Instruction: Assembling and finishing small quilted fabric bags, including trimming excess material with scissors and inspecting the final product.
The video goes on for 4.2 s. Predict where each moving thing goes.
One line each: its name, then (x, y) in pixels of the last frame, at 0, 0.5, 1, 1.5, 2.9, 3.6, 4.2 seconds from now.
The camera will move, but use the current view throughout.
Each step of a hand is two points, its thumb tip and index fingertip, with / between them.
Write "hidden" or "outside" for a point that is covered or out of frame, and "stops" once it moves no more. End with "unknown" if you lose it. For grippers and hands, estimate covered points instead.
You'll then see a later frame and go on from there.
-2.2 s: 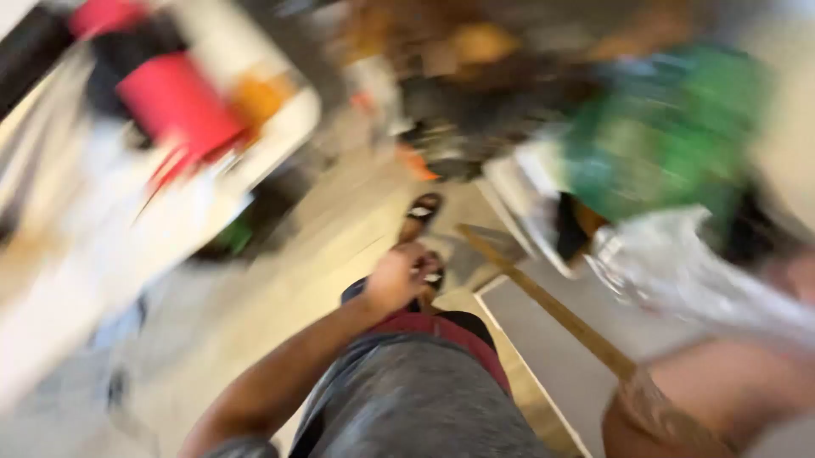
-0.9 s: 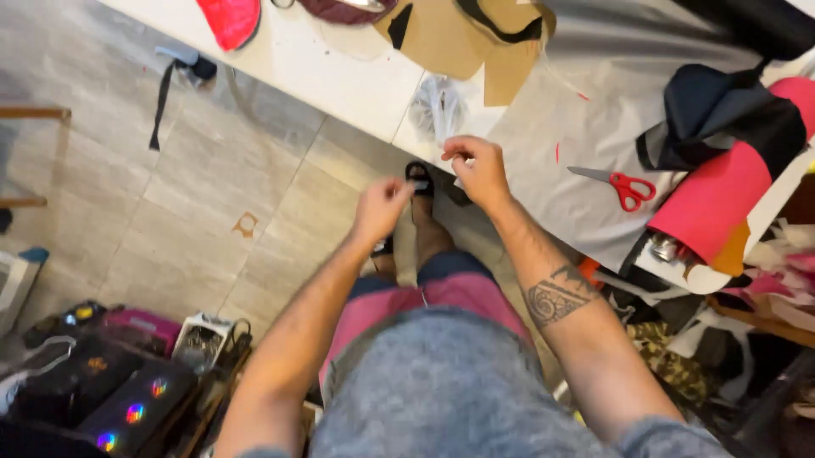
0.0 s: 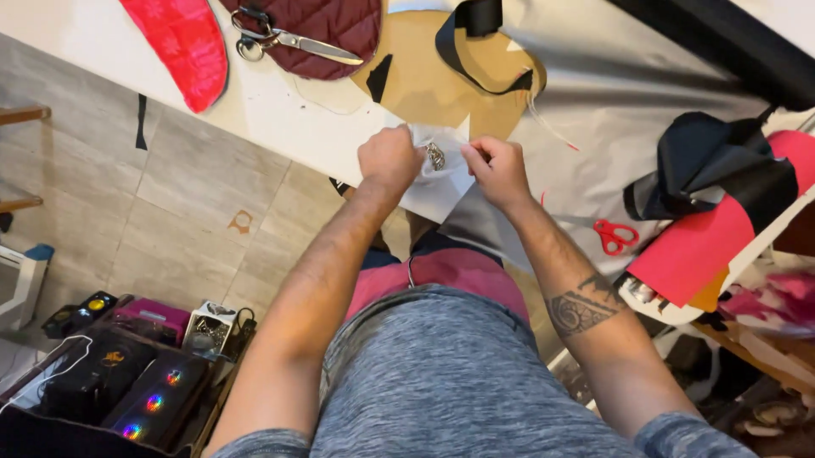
left hand: (424, 149)/(405, 147) (414, 157)/(407, 161) (395, 164)/(389, 166) (405, 161)/(398, 164) (398, 154)/(391, 156) (417, 164)/(406, 165) (421, 170)/(412, 172)
right hand: (465, 147)/(466, 162) (485, 149)/(487, 159) (437, 166)/(425, 161) (455, 173)/(434, 165) (439, 145)/(429, 144) (448, 159)/(452, 151) (464, 188)/(447, 163)

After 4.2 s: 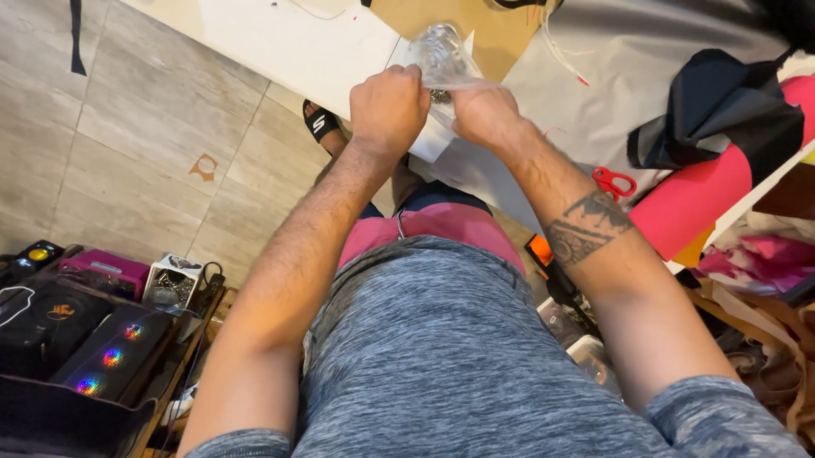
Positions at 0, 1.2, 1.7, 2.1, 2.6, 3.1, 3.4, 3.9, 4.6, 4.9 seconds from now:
clear plastic bag of metal hardware: (439, 66) (460, 72) (457, 81) (452, 77) (453, 70) (451, 80) (453, 66) (445, 68) (447, 71) (452, 71)
left hand: (423, 86)/(411, 89) (465, 105)/(453, 104) (441, 47)/(446, 70) (414, 41)/(408, 71) (433, 98)/(430, 96) (408, 100)/(407, 92) (433, 85)/(445, 63) (432, 104)/(441, 26) (417, 83)/(422, 73) (422, 91)/(430, 78)
right hand: (466, 117)/(448, 88) (517, 96)/(511, 98) (495, 59)/(491, 67) (490, 55)/(493, 61) (480, 99)/(489, 97) (504, 96)/(507, 91) (479, 87)/(469, 60) (455, 85)/(459, 58) (473, 95)/(466, 83) (479, 94)/(463, 80)

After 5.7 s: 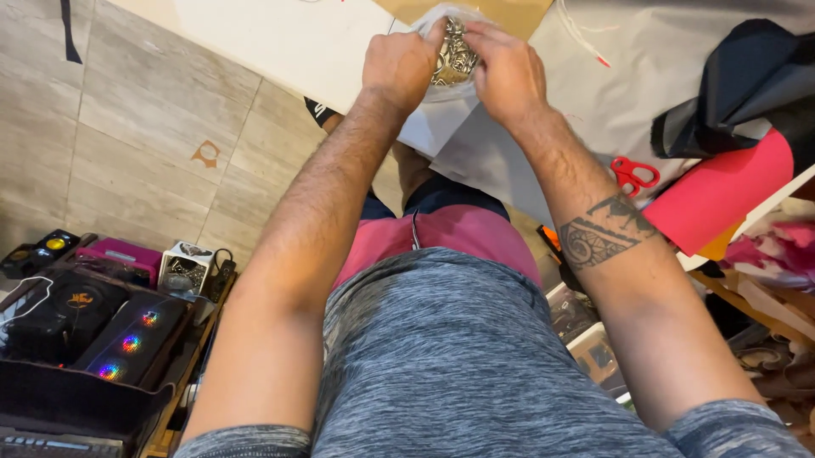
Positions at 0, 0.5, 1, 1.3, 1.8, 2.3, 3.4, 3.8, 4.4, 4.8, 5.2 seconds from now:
small metal ring: hidden hidden hidden hidden hidden hidden (538, 70) (508, 75) (431, 24) outside outside
metal ring zipper pull: hidden hidden hidden hidden hidden hidden hidden hidden (435, 66) outside outside
left hand: (409, 64)/(442, 16) (403, 66)/(437, 22) (413, 62)/(449, 33) (408, 70)/(446, 35) (427, 102)/(425, 63) (404, 141)/(406, 128) (452, 62)/(464, 49) (464, 58)/(472, 27) (438, 64)/(442, 48) outside outside
right hand: (489, 66)/(463, 35) (481, 97)/(460, 81) (488, 77)/(470, 60) (479, 60)/(467, 50) (471, 35)/(482, 39) (478, 42)/(477, 40) (546, 73)/(552, 64) (519, 78)/(521, 64) (432, 20)/(443, 8) outside outside

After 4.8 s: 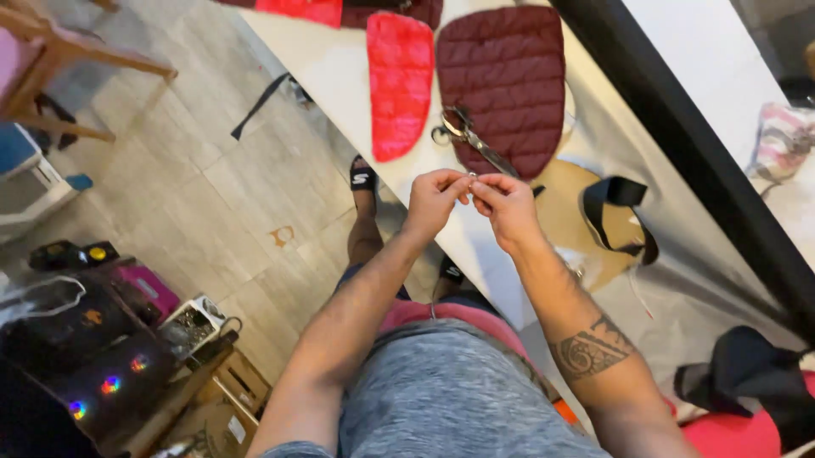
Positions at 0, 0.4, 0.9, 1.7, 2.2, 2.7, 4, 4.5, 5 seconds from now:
small metal ring: (472, 177) (418, 135) hidden hidden hidden hidden (409, 165) (416, 168) (436, 123)
metal ring zipper pull: (466, 182) (398, 27) (403, 23) (397, 8) (401, 4) (399, 8) (420, 16) (428, 1) (428, 1)
left hand: (467, 172)/(471, 175) (397, 30)/(398, 33) (402, 29)/(401, 29) (374, 41)/(373, 47) (376, 29)/outside (380, 19)/(387, 3) (417, 28)/(421, 15) (421, 52)/(431, 38) (431, 125)/(424, 128)
right hand: (474, 182)/(479, 176) (412, 137)/(415, 126) (396, 152)/(400, 140) (404, 159)/(405, 138) (381, 161)/(381, 150) (383, 156)/(382, 157) (396, 165)/(404, 164) (409, 170)/(423, 171) (433, 128)/(443, 121)

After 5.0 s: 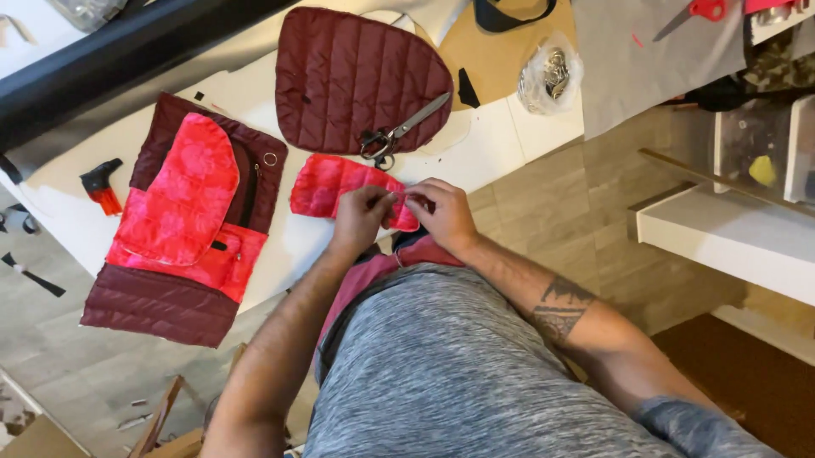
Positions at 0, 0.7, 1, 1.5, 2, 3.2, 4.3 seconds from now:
small metal ring: (399, 195) (399, 201) (390, 204) (416, 193) (460, 158) (464, 147) (464, 147)
metal ring zipper pull: (270, 159) (270, 159) (270, 159) (300, 175) (331, 191) (409, 186) (399, 189)
left hand: (396, 196)/(397, 203) (392, 200)/(391, 204) (372, 192)/(368, 191) (285, 165)/(275, 162) (331, 188)/(336, 190) (406, 191)/(408, 183) (400, 195)/(396, 183)
right hand: (405, 201)/(402, 191) (402, 204)/(400, 197) (391, 209)/(392, 204) (418, 197)/(418, 192) (461, 160)/(465, 155) (411, 194)/(408, 191) (405, 188)/(403, 185)

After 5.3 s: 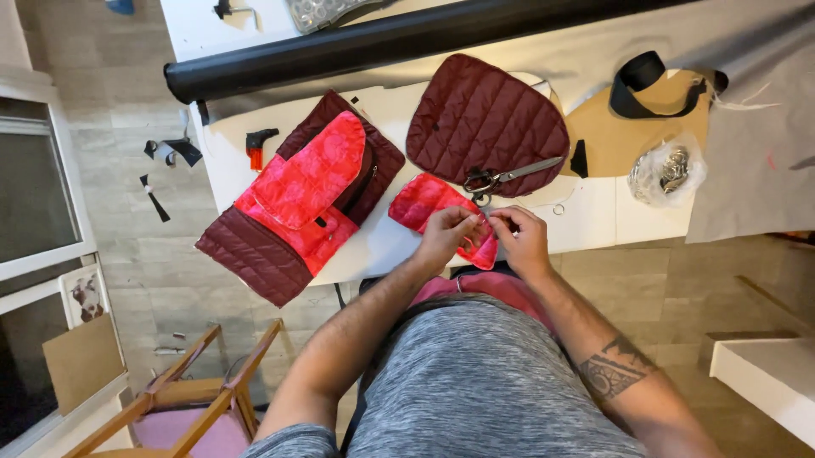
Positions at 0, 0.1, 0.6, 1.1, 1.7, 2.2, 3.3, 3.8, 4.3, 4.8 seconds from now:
metal ring zipper pull: (483, 215) (487, 218) (529, 244) (526, 216) hidden hidden hidden hidden hidden hidden
left hand: (477, 217)/(480, 220) (478, 218)/(481, 222) (521, 238)/(523, 243) (520, 220)/(509, 246) (658, 220)/(666, 197) (664, 186)/(674, 176) (661, 178)/(660, 171) (656, 186)/(658, 180) (651, 189)/(661, 178) (657, 196)/(666, 187)
right hand: (490, 215)/(489, 212) (496, 220)/(495, 218) (536, 240)/(534, 240) (614, 213)/(614, 213) (718, 189)/(710, 188) (701, 180)/(689, 165) (689, 190)/(684, 175) (695, 188)/(692, 162) (683, 183)/(680, 173) (675, 168)/(678, 165)

